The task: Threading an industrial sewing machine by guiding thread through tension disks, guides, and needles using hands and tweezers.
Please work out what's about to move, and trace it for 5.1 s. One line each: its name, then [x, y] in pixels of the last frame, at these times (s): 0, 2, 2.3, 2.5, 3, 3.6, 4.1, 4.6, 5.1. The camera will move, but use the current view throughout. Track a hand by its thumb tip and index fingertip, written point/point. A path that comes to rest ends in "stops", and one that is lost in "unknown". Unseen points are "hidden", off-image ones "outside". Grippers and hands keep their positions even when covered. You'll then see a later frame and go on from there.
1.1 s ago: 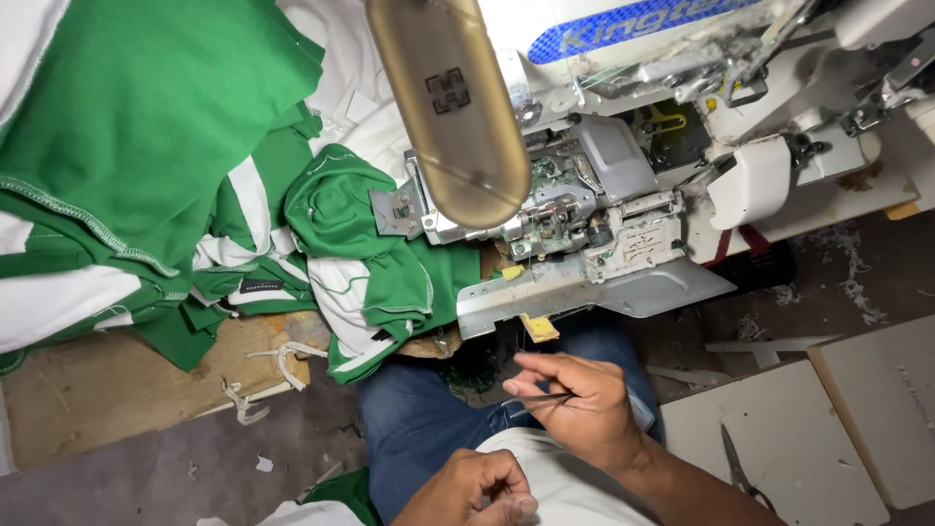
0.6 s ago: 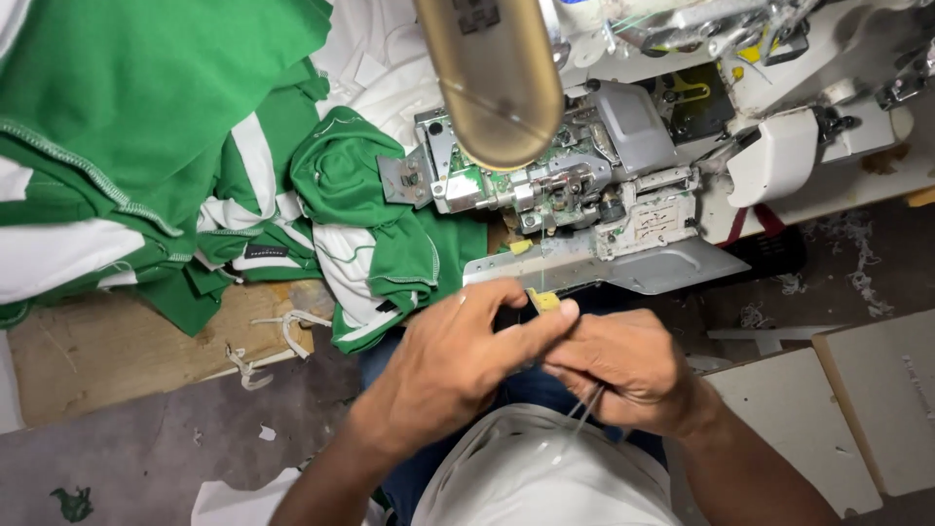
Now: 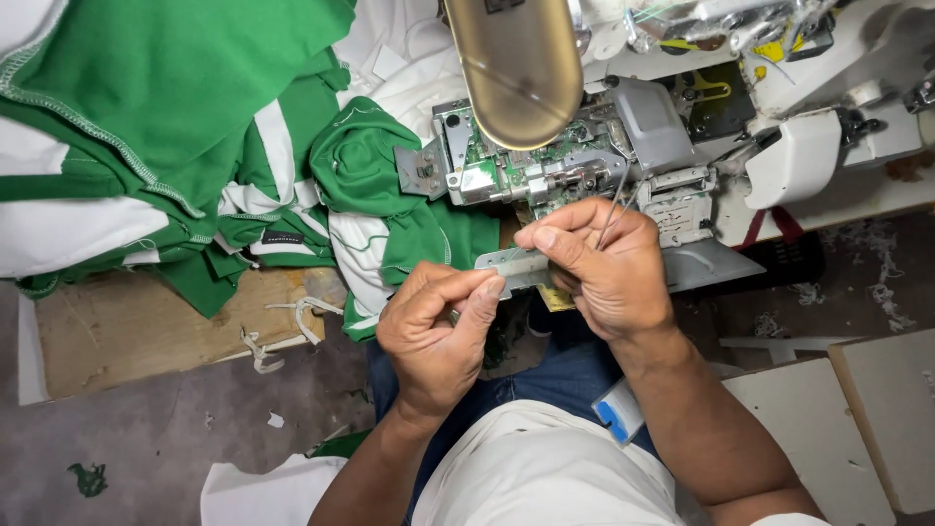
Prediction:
metal tweezers: [612, 209] hidden hidden hidden hidden [577, 234] [555, 237] [557, 199] [559, 166]
thin green thread: [510, 260] [507, 219] [524, 220] [524, 221] [522, 224] [520, 227] [520, 226] hidden hidden
left hand: [498, 279]/[492, 268] [494, 232]/[500, 241] [508, 230]/[510, 256] [507, 205]/[508, 241] [490, 177]/[506, 229] [498, 204]/[511, 245] [504, 205]/[515, 245] [491, 231]/[487, 264] [435, 228]/[427, 258]

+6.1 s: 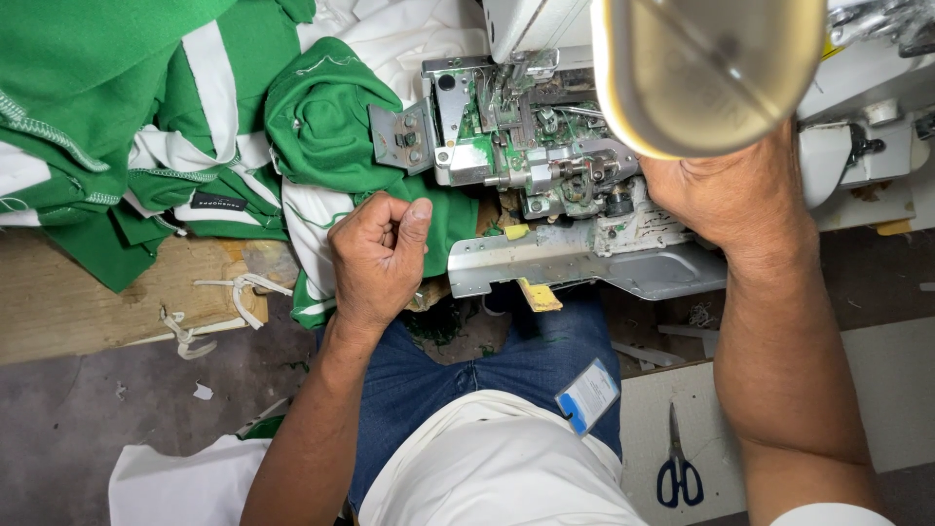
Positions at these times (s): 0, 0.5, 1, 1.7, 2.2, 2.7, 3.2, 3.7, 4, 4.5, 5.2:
left hand: [424, 204]/[410, 237] [423, 205]/[411, 237] [421, 206]/[410, 240] [394, 206]/[376, 237] [355, 195]/[342, 220] [360, 201]/[347, 222] [362, 206]/[350, 222] stops
right hand: [642, 112]/[653, 50] [620, 107]/[664, 35] [628, 115]/[653, 77] [626, 114]/[641, 119] [624, 110]/[626, 119] [619, 109]/[625, 115] [621, 105]/[625, 118] [626, 110]/[628, 122] [626, 107]/[629, 125] [619, 111]/[625, 117] [621, 110]/[624, 119]

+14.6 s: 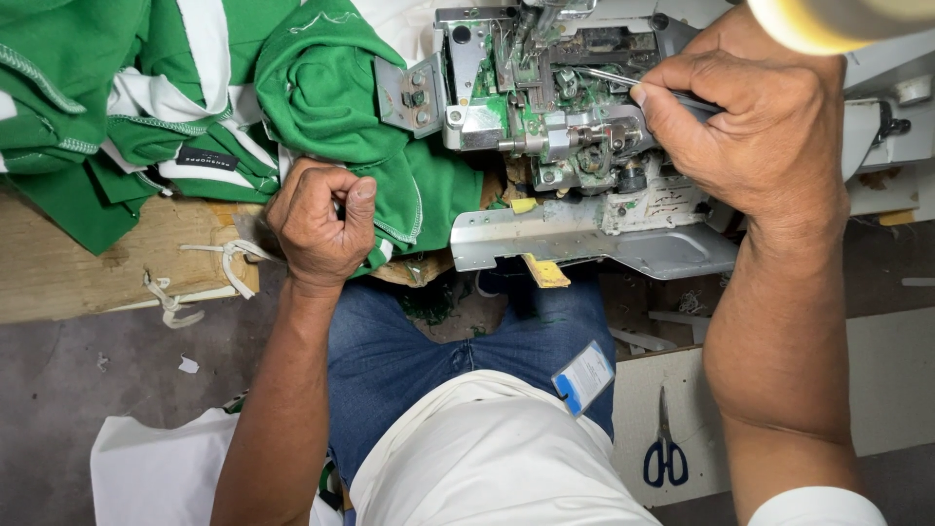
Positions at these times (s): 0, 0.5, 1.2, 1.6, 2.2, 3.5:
metal tweezers: [625, 80] [626, 79] [601, 71] [565, 104] [608, 99] [590, 321]
left hand: [366, 179]/[353, 191] [365, 180]/[353, 191] [362, 181]/[351, 191] [362, 185]/[351, 193] [362, 186]/[350, 192] [548, 202]/[558, 154]
right hand: [653, 78]/[645, 86] [646, 80]/[647, 78] [559, 85]/[583, 53] [570, 64]/[574, 66] [574, 70]/[580, 57] [521, 266]/[537, 276]

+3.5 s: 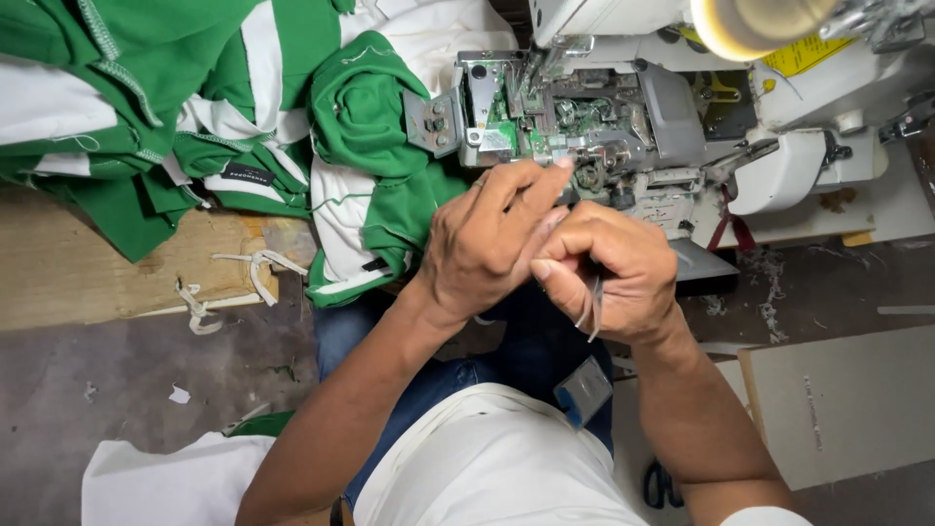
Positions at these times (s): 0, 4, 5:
metal tweezers: [593, 307] hidden [614, 245]
left hand: [554, 206]/[563, 166] [552, 190]/[564, 187] [585, 233]/[591, 219]

